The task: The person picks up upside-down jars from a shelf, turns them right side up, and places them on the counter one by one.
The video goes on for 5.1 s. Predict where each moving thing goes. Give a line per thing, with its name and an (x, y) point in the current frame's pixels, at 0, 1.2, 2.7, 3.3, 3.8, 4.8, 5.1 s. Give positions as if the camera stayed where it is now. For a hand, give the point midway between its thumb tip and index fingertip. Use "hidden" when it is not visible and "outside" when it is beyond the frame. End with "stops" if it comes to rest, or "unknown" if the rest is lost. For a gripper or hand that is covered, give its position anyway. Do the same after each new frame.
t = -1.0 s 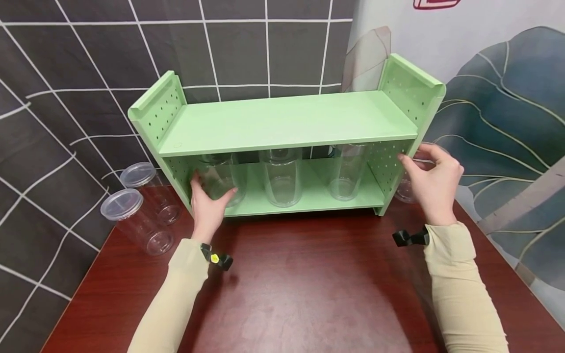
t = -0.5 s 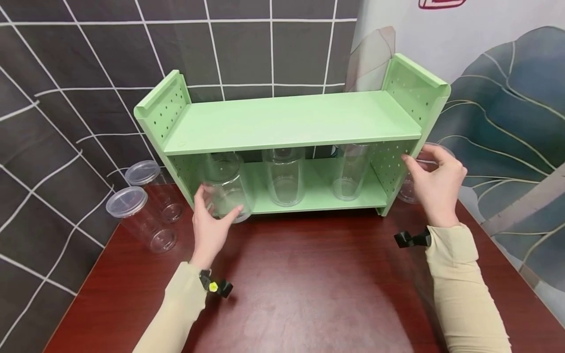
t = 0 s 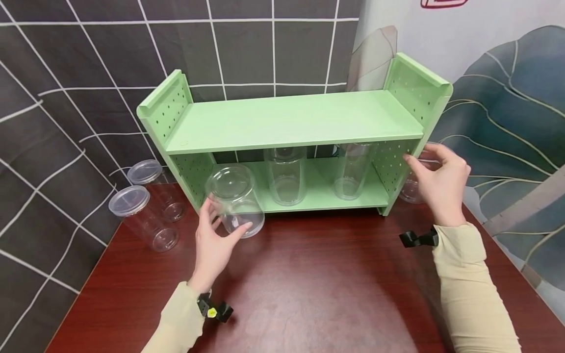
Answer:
wide clear plastic jar with lid: (236, 200) (304, 226) (306, 220) (301, 226) (273, 224) (195, 231) (185, 232)
left hand: (234, 208) (299, 234) (285, 234) (274, 228) (251, 224) (190, 221) (181, 219)
right hand: (417, 149) (318, 219) (335, 219) (332, 223) (390, 177) (420, 144) (418, 147)

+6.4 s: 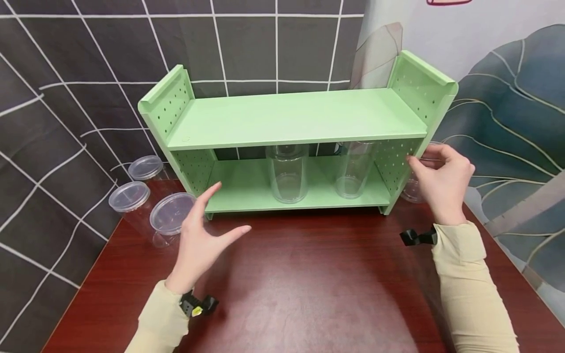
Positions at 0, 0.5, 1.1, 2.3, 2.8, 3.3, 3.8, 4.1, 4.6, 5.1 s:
wide clear plastic jar with lid: (288, 174) (288, 174) (287, 173) (289, 181) (292, 196) (305, 205) (316, 214) (318, 214) (329, 212) (342, 218)
left hand: (237, 205) (282, 197) (287, 178) (288, 192) (291, 210) (304, 220) (314, 230) (293, 218) (185, 164) (178, 152)
right hand: (421, 150) (420, 151) (419, 152) (419, 150) (428, 151) (343, 200) (325, 221) (331, 222) (347, 214) (359, 219)

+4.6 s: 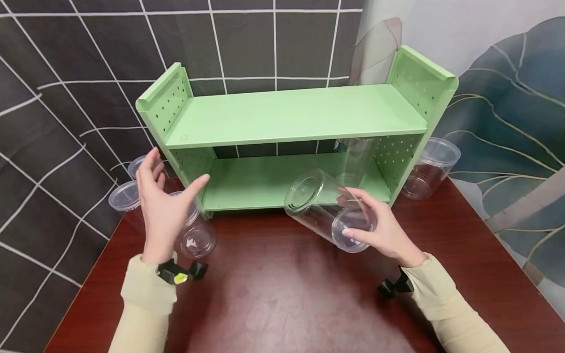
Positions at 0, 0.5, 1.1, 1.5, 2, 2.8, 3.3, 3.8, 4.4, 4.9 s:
wide clear plastic jar with lid: (328, 210) (341, 215) (379, 212) (401, 208) (436, 205) (442, 202) stops
left hand: (184, 162) (177, 150) stops
right hand: (346, 211) (358, 216) (398, 210) (428, 202) (451, 189) (452, 163) (381, 179) (365, 169) (357, 172) (359, 181)

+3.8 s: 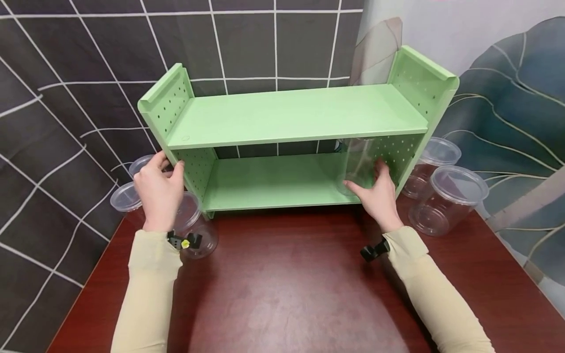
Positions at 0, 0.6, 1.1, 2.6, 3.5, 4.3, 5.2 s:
slim clear plastic jar with lid: (358, 168) (357, 166) (358, 170) (321, 208) (304, 230) (290, 230) (253, 225)
left hand: (179, 155) (179, 154) (178, 155) (307, 221) (289, 232) (284, 236) (258, 235)
right hand: (366, 169) (358, 172) (359, 181) (339, 217) (313, 228) (335, 198) (421, 146)

